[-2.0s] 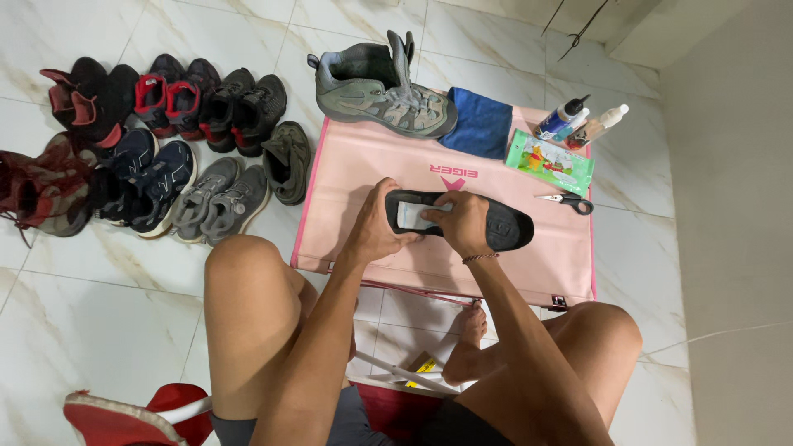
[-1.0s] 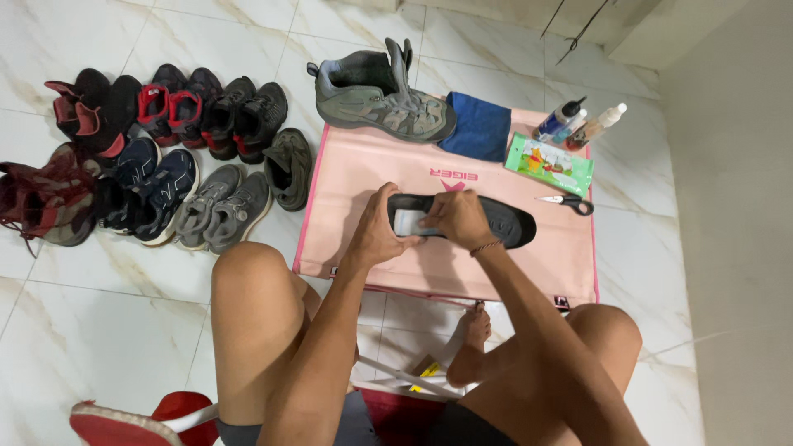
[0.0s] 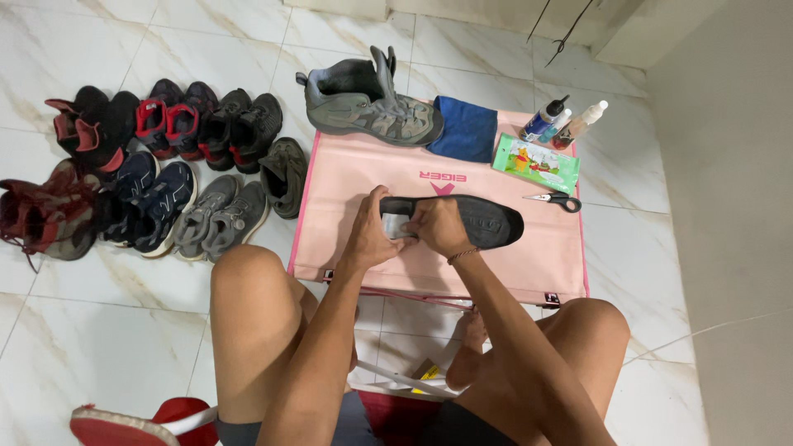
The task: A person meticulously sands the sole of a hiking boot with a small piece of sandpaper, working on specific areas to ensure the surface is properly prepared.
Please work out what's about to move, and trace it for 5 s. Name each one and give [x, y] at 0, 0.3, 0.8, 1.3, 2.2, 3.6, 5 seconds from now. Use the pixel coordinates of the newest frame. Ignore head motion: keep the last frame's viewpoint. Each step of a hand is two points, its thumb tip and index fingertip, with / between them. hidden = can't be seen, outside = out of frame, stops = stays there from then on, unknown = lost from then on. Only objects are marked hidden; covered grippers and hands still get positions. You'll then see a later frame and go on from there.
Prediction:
small piece of sandpaper: [398, 225] [418, 215] [398, 218] [415, 211] [408, 224] [407, 225] [428, 214]
right hand: [405, 228]/[410, 221] [425, 217]/[433, 210] [404, 222]/[412, 216] [425, 210]/[431, 204] [427, 222]/[433, 210] [422, 221]/[428, 216] [425, 213]/[432, 206]

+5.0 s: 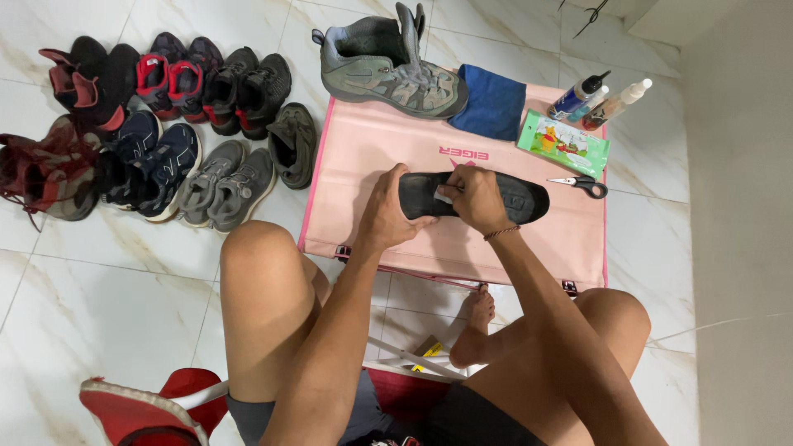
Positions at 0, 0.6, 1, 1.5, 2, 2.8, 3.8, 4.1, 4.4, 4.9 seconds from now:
small piece of sandpaper: [445, 193] [458, 185] [444, 195] [445, 197] [438, 204] [449, 196] [453, 200] [455, 197] [452, 196] [444, 199]
left hand: [433, 223]/[408, 166] [433, 224]/[410, 168] [433, 225]/[409, 168] [434, 226]/[409, 169] [434, 225]/[410, 168] [435, 226]/[412, 170] [436, 226]/[421, 168] [435, 223]/[425, 172] [437, 223]/[433, 170] [434, 225]/[433, 170]
right hand: [442, 191]/[449, 184] [454, 185]/[462, 179] [441, 196]/[447, 189] [441, 192]/[448, 186] [438, 200]/[442, 198] [447, 200]/[457, 186] [454, 203]/[464, 190] [452, 198]/[461, 187] [450, 197]/[458, 186] [440, 200]/[451, 191]

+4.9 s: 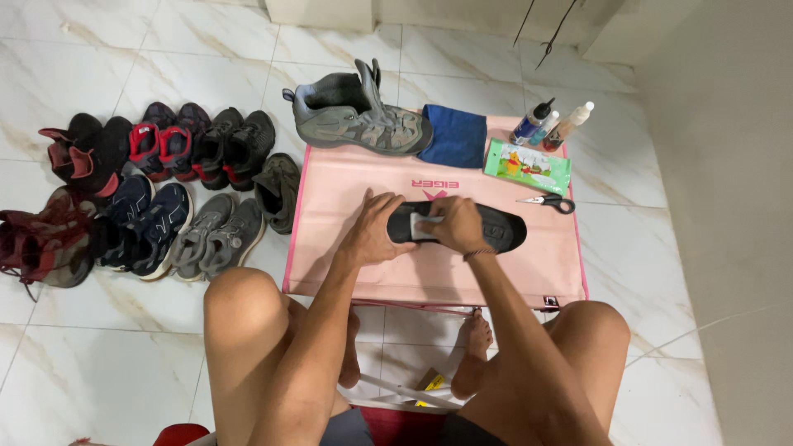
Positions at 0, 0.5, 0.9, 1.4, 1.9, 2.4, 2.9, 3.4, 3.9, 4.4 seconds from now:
small piece of sandpaper: [423, 225] [428, 211] [431, 213] [430, 224] [434, 225] [433, 221] [429, 224] [424, 222] [423, 219] [424, 212]
right hand: [418, 227]/[428, 217] [427, 212]/[436, 205] [431, 216]/[439, 207] [432, 224]/[441, 215] [426, 227]/[448, 175] [432, 223]/[480, 152] [427, 228]/[443, 212] [425, 221]/[435, 216] [425, 221]/[431, 215] [426, 211]/[434, 205]

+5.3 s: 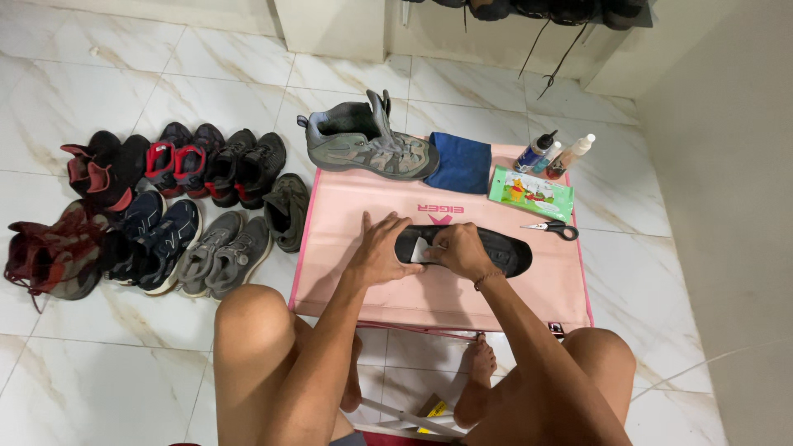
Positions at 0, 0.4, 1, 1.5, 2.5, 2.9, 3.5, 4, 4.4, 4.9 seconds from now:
small piece of sandpaper: [423, 250] [428, 246] [419, 254] [417, 253] [439, 237] [508, 210] [485, 230] [428, 240] [435, 241] [436, 240]
right hand: [427, 254]/[432, 247] [429, 244]/[436, 239] [420, 257]/[427, 249] [418, 254]/[427, 247] [442, 236]/[451, 232] [512, 214]/[517, 206] [487, 214]/[484, 210] [431, 241]/[435, 236] [438, 239]/[442, 233] [439, 241]/[440, 235]

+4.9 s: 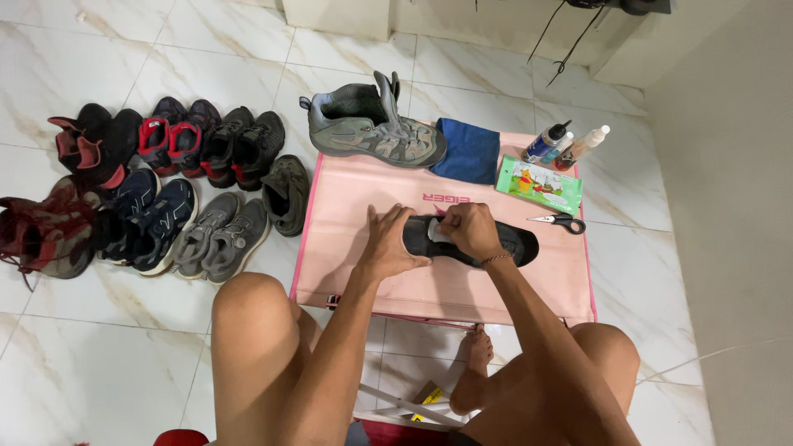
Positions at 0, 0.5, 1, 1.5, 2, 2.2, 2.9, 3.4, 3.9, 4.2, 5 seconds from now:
small piece of sandpaper: [439, 230] [431, 227] [438, 240] [436, 234] [430, 227] [445, 223] [404, 233] [416, 230] [422, 226] [417, 232] [418, 231]
left hand: [427, 264]/[418, 217] [424, 263]/[415, 216] [424, 263]/[417, 215] [422, 263]/[417, 215] [423, 265]/[417, 216] [418, 266]/[408, 208] [417, 265]/[402, 209] [431, 267]/[417, 206] [432, 265]/[417, 203] [432, 268]/[418, 206] [434, 267]/[418, 211]
right hand: [441, 231]/[443, 225] [435, 227]/[438, 224] [441, 239]/[443, 234] [438, 232]/[441, 226] [435, 226]/[436, 222] [449, 224]/[452, 221] [415, 232]/[413, 229] [414, 226]/[418, 222] [423, 222]/[430, 222] [410, 231]/[420, 228] [413, 228]/[420, 224]

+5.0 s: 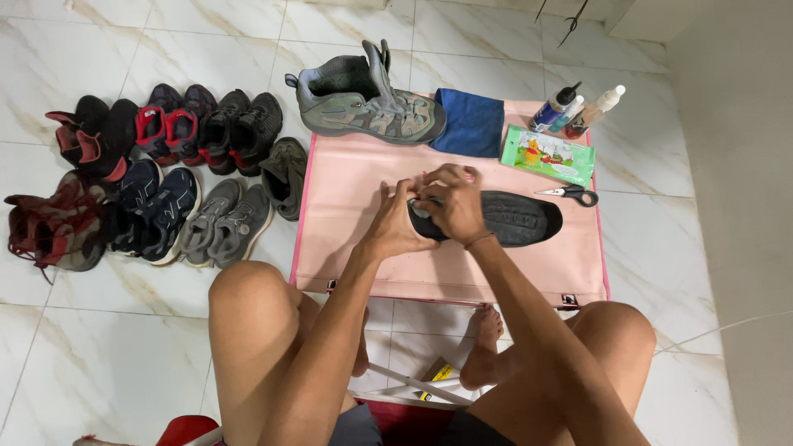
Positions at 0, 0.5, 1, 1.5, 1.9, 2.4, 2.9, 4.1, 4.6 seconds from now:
small piece of sandpaper: [420, 207] [419, 203] [442, 201] [421, 206] [452, 201] [454, 198] [426, 202] [433, 207] [424, 208]
right hand: [415, 204]/[422, 200] [414, 203]/[421, 199] [439, 195]/[447, 194] [413, 202]/[420, 200] [447, 197]/[455, 196] [448, 194]/[456, 191] [421, 200]/[427, 200] [432, 206]/[439, 203] [422, 208]/[428, 205]

